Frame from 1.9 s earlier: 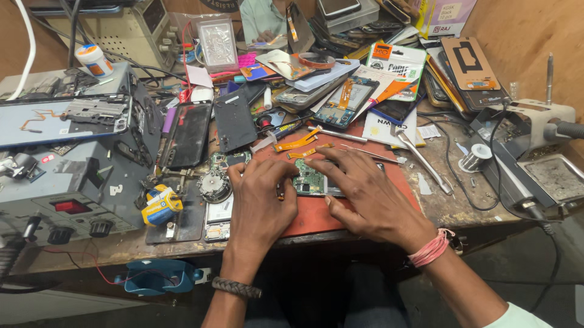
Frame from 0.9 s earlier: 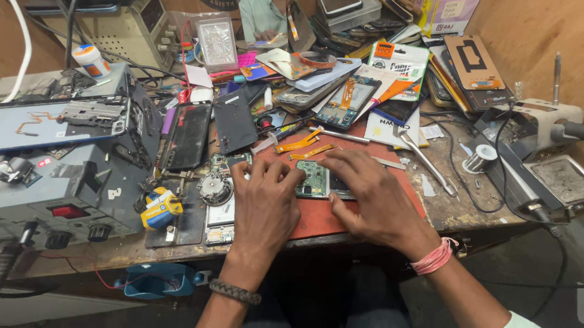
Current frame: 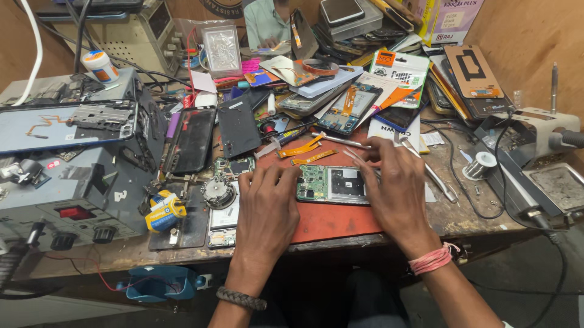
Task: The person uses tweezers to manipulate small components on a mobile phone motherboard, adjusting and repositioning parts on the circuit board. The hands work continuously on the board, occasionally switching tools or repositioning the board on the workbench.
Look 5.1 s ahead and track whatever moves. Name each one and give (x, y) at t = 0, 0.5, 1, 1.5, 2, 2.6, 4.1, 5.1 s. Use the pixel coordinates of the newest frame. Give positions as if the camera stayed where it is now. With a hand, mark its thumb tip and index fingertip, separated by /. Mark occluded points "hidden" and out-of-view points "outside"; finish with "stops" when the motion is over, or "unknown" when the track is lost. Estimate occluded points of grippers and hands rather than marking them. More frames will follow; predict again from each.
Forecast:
thin curved metal tweezers: (365, 163) (340, 172) (344, 181) (345, 181) (345, 182) (345, 183) (346, 178) (345, 178)
right hand: (358, 162)/(366, 146) (335, 183)/(334, 171) (332, 188)/(334, 177) (334, 188)/(333, 175) (335, 188)/(334, 177) (337, 189)/(332, 176) (337, 184)/(335, 171) (337, 184)/(334, 173)

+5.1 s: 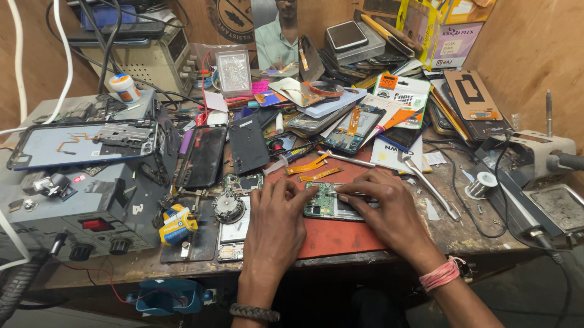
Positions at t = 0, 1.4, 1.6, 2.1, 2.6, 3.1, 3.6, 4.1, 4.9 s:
silver metal pen-shaped tool: (432, 189) (432, 189) (432, 189) (432, 189) (422, 174) (354, 163) (350, 167) (356, 166) (343, 157)
thin curved metal tweezers: (351, 193) (361, 187) (362, 187) (377, 173) (387, 184) stops
left hand: (298, 207)/(314, 186) (300, 207)/(318, 191) (299, 208)/(317, 191) (298, 208)/(316, 191) (297, 208)/(314, 192) (304, 204)/(311, 172) (331, 227)/(313, 168) (332, 224)/(311, 177) (332, 226)/(315, 200)
right hand: (344, 199)/(341, 188) (350, 195)/(349, 185) (351, 195)/(349, 186) (375, 180)/(368, 165) (426, 186)/(435, 180) (342, 168)/(348, 167) (333, 183)/(339, 177) (334, 181)/(336, 176) (324, 172)/(333, 172)

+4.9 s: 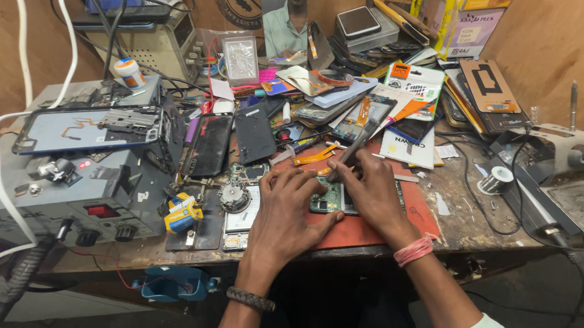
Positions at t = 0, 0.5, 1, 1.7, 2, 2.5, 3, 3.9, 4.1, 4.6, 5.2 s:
silver metal pen-shaped tool: (354, 149) (346, 148) (340, 150) (354, 150) (356, 150) (351, 153) (348, 161) (349, 152) (359, 163) (356, 152) (354, 156)
left hand: (340, 219)/(322, 192) (338, 219)/(321, 194) (338, 220)/(321, 194) (339, 219)/(321, 193) (340, 218)/(321, 192) (341, 219)/(321, 194) (340, 220)/(321, 192) (342, 219)/(317, 168) (341, 220)/(311, 158) (341, 221)/(305, 156) (341, 221)/(306, 163)
right hand: (332, 164)/(341, 164) (326, 168)/(334, 165) (324, 172)/(329, 165) (331, 166)/(341, 173) (333, 166)/(344, 173) (331, 169)/(341, 173) (331, 170)/(343, 178) (328, 175)/(337, 174) (329, 175)/(332, 168) (332, 169)/(339, 170) (330, 172)/(333, 168)

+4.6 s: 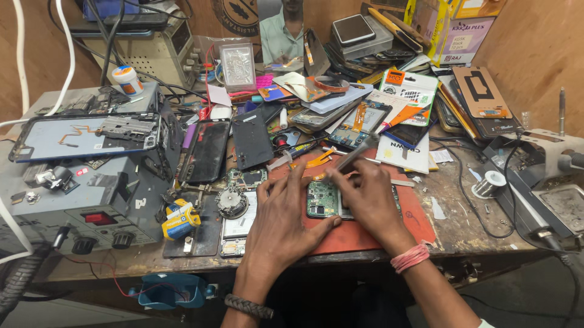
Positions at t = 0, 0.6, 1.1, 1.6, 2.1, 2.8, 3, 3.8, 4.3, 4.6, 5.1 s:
left hand: (338, 225)/(301, 161) (338, 225)/(303, 168) (334, 220)/(297, 162) (314, 204)/(305, 167) (312, 205)/(310, 198) stops
right hand: (328, 173)/(336, 174) (327, 176)/(330, 173) (321, 182)/(324, 180) (324, 180)/(329, 182) (332, 169)/(341, 179) (325, 180)/(332, 183) (330, 172)/(336, 175) (328, 174)/(334, 174) (331, 177)/(336, 182) (332, 177)/(338, 179) (336, 170)/(340, 175)

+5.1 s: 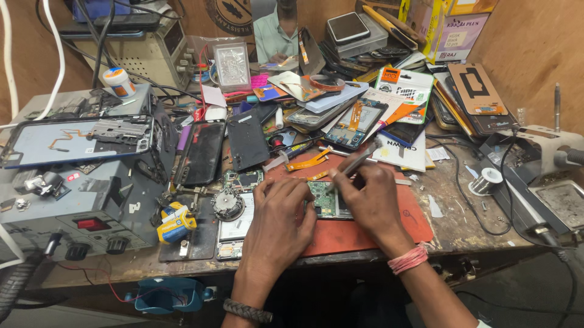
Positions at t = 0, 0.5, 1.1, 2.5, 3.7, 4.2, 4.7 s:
silver metal pen-shaped tool: (356, 162) (350, 173) (351, 170) (351, 170) (355, 167) stops
right hand: (333, 170)/(337, 174) (329, 186)/(334, 193) (329, 182)/(333, 189) (330, 179)/(333, 186) (333, 179)/(338, 187) (333, 176)/(338, 185) (333, 172)/(337, 179)

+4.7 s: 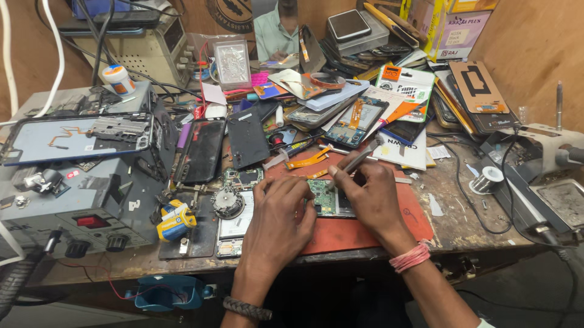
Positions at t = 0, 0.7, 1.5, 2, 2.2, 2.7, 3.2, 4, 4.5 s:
silver metal pen-shaped tool: (356, 163) (356, 162) (351, 165) (355, 176) (352, 178) (364, 178) (363, 178) (349, 189) (365, 182)
left hand: (310, 204)/(308, 197) (311, 203)/(308, 196) (311, 203)/(307, 196) (311, 205)/(308, 198) (312, 204)/(308, 196) (312, 205)/(307, 199) (311, 204)/(304, 189) (311, 204)/(300, 171) (311, 202)/(307, 195)
right hand: (334, 170)/(337, 178) (333, 168)/(335, 176) (322, 175)/(328, 176) (325, 179)/(328, 175) (327, 185)/(329, 186) (332, 180)/(338, 184) (332, 178)/(335, 181) (320, 189)/(325, 186) (337, 178)/(340, 180)

